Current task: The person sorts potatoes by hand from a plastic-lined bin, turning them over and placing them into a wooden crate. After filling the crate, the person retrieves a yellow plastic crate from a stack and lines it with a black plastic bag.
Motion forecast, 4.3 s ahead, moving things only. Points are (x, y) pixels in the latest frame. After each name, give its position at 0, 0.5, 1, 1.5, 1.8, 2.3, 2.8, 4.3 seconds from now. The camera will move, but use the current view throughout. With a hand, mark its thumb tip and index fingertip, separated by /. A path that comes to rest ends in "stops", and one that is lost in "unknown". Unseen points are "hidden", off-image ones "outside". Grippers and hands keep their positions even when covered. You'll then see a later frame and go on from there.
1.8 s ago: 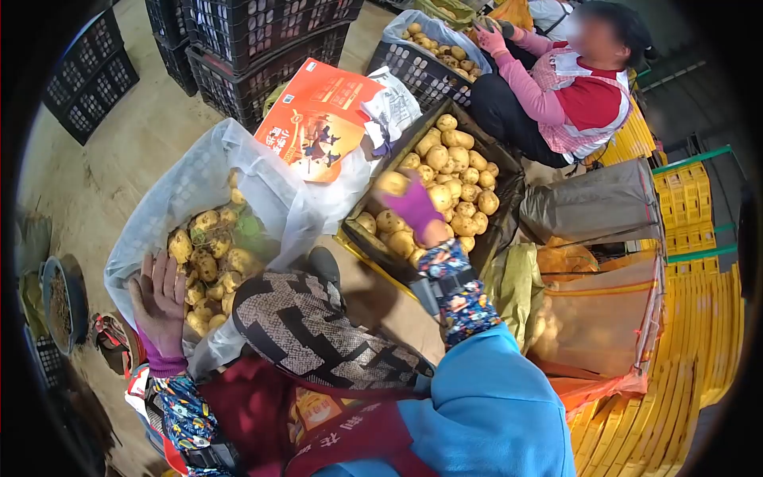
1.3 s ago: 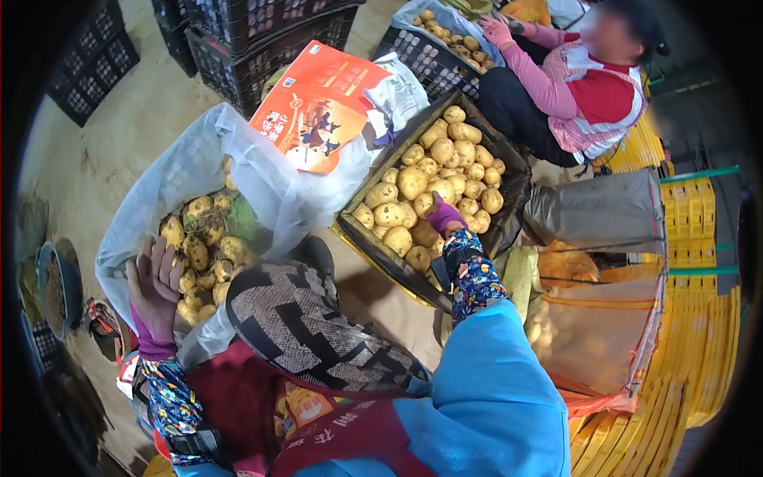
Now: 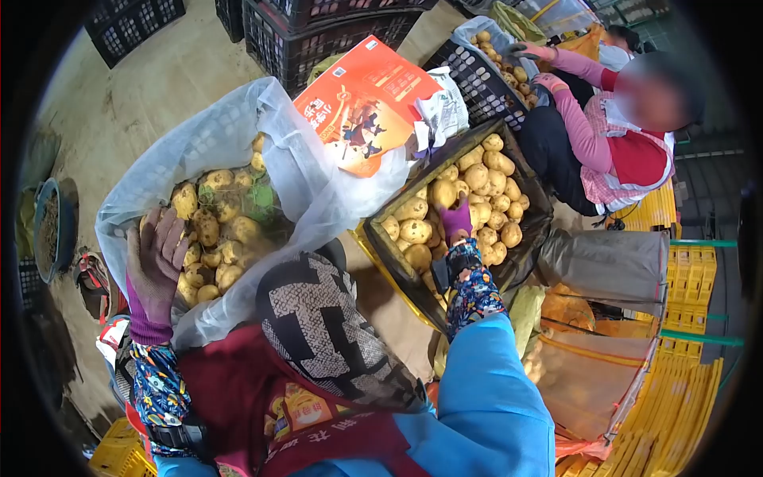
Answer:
right hand: (437, 201)/(459, 189) (449, 213)/(467, 209) (441, 213)/(451, 199) (437, 202)/(455, 199) (429, 200)/(453, 183) (345, 112)/(342, 91) (240, 196)/(242, 175) (179, 223)/(208, 208)

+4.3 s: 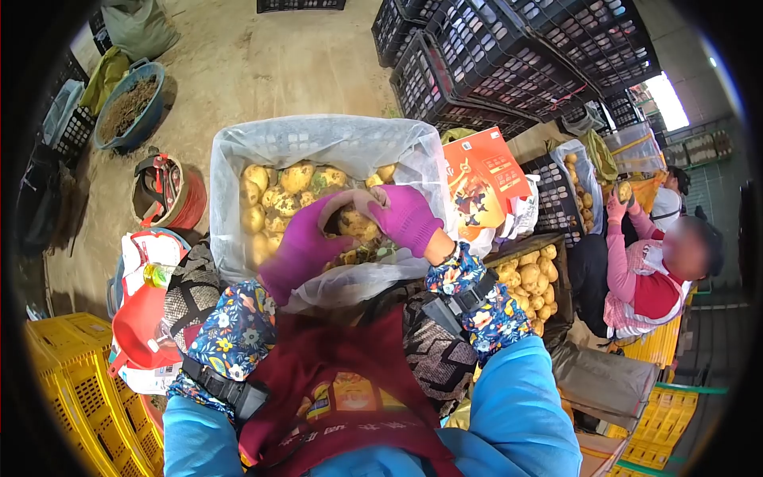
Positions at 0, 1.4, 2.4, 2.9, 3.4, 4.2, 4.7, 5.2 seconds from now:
round muddy yellow potato: (355, 222) (334, 191) (328, 186) (306, 170) (538, 343) (512, 353) hidden hidden
left hand: (354, 245)/(356, 196) (308, 186)/(315, 183) (317, 185)/(324, 169) (280, 194)/(280, 166) (304, 186)/(314, 174) (303, 187)/(311, 178) (295, 189)/(307, 177) (267, 166)/(283, 165)
right hand: (359, 200)/(377, 203) (332, 208)/(331, 174) (349, 178)/(350, 167) (303, 206)/(316, 156) (546, 336)/(554, 333) (508, 356)/(519, 349) (527, 317)/(535, 306) (377, 204)/(373, 180)

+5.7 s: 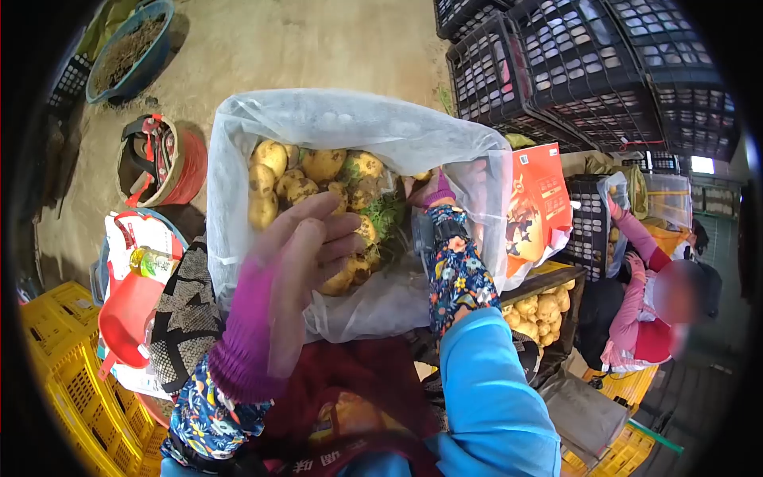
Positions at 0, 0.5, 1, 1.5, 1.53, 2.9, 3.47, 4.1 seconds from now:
smooth tan potato: hidden (317, 275) (343, 289) (363, 330) (367, 338) (372, 351) (366, 336) (365, 337)
oval yellow potato with mud patches: (419, 190) (419, 190) (444, 210) (471, 234) (473, 241) (395, 255) (387, 242) (396, 248)
left hand: (310, 222)/(329, 206) (310, 252)/(318, 235) (322, 229)/(346, 249) (383, 295)/(381, 244) (395, 308)/(393, 251) (377, 289)/(414, 295) (360, 276)/(399, 275) (370, 271)/(407, 281)
right hand: (426, 160)/(417, 157) (364, 208)/(347, 216) (405, 176)/(408, 181) (494, 230)/(460, 220) (498, 238)/(457, 230) (426, 256)/(442, 223) (391, 262)/(417, 214) (433, 224)/(437, 205)

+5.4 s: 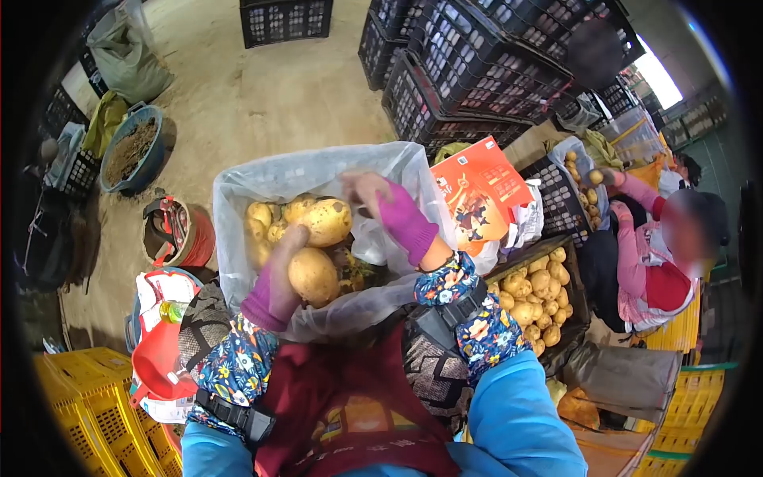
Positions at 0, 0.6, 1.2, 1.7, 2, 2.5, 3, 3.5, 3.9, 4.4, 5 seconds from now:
smooth tan potato: (314, 275) (293, 270) (327, 241) (545, 315) (529, 347) (512, 348) hidden hidden hidden hidden hidden
oval yellow potato with mud patches: (324, 222) (311, 215) (548, 324) (538, 329) (538, 329) (538, 329) hidden hidden hidden hidden hidden
yellow potato with a dirt patch: hidden hidden hidden hidden hidden hidden hidden hidden hidden (290, 222) (328, 247)
left hand: (297, 224)/(325, 224) (287, 237)/(290, 218) (325, 215)/(342, 217) (559, 298)/(543, 298) (492, 230)/(487, 231) (290, 213)/(307, 208) (254, 201)/(272, 197) (220, 199)/(241, 188) (220, 197)/(241, 189) (276, 233)/(269, 208) (312, 231)/(334, 242)
right hand: (351, 195)/(341, 190) (326, 223)/(341, 167) (548, 320)/(564, 323) (534, 324)/(553, 302) (523, 347)/(541, 343) (503, 353)/(519, 346) (529, 255)/(531, 237) (383, 247)/(381, 234) (287, 282)/(291, 263) (299, 208)/(301, 209) (322, 255)/(332, 221)

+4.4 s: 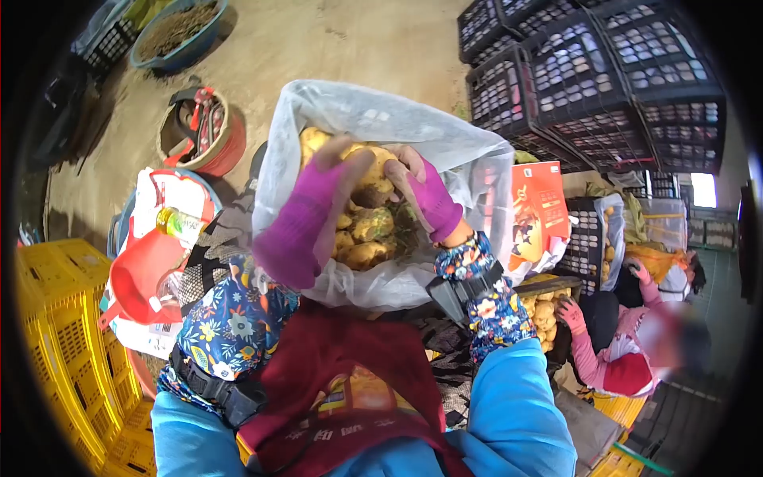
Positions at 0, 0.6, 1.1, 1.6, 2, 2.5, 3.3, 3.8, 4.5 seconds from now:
yellow potato with a dirt patch: (372, 176) (413, 227) (408, 219) (394, 216) (408, 194) (391, 191) (419, 183) (520, 350) (558, 325)
left hand: (360, 188)/(357, 150) (410, 204)/(419, 222) (399, 184)/(429, 216) (366, 163)/(418, 196) (394, 167)/(422, 185) (387, 168)/(411, 189) (382, 161)/(409, 166) (381, 182)/(387, 199) (380, 257)/(378, 244)
right hand: (385, 163)/(381, 163) (405, 235)/(427, 198) (396, 230)/(415, 191) (389, 237)/(406, 179) (418, 197)/(431, 181) (406, 186)/(421, 177) (403, 208)/(458, 140) (521, 347)/(523, 340) (559, 319)/(561, 323)

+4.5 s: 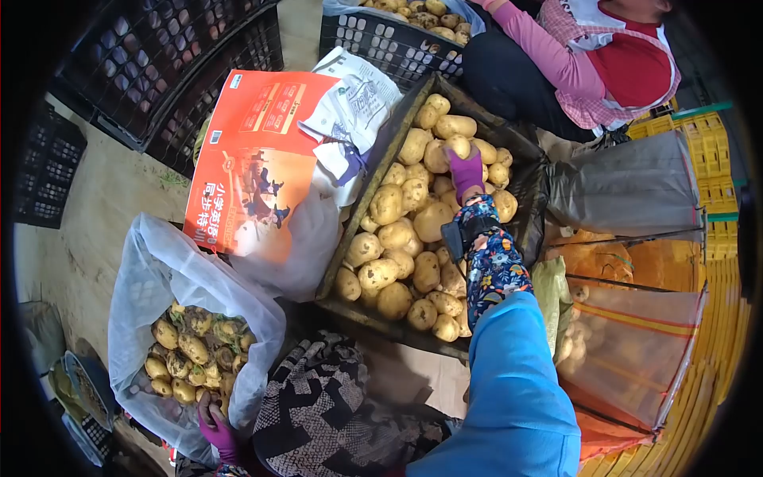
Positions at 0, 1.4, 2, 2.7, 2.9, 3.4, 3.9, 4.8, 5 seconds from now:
smooth oval tan potato: hidden hidden hidden (128, 436) (123, 443) (141, 455) (149, 461) (167, 473) (170, 467)
yellow potato with green flecks: hidden hidden hidden hidden hidden (171, 369) (154, 429) (133, 449) (140, 442)
left hand: (211, 406)/(207, 395) (117, 462)/(111, 444) (110, 456)/(109, 438) (132, 440)/(115, 423) (117, 446)/(113, 428) (115, 443)/(116, 427) (172, 445)/(136, 429) (127, 457)/(140, 442) (132, 450)/(149, 439)
right hand: (446, 147)/(459, 139) (185, 399)/(178, 384) (224, 379)/(222, 375) (127, 423)/(135, 417) (217, 379)/(213, 355) (162, 371)/(179, 369) (143, 419)/(145, 402) (120, 433)/(119, 416) (131, 433)/(120, 418)

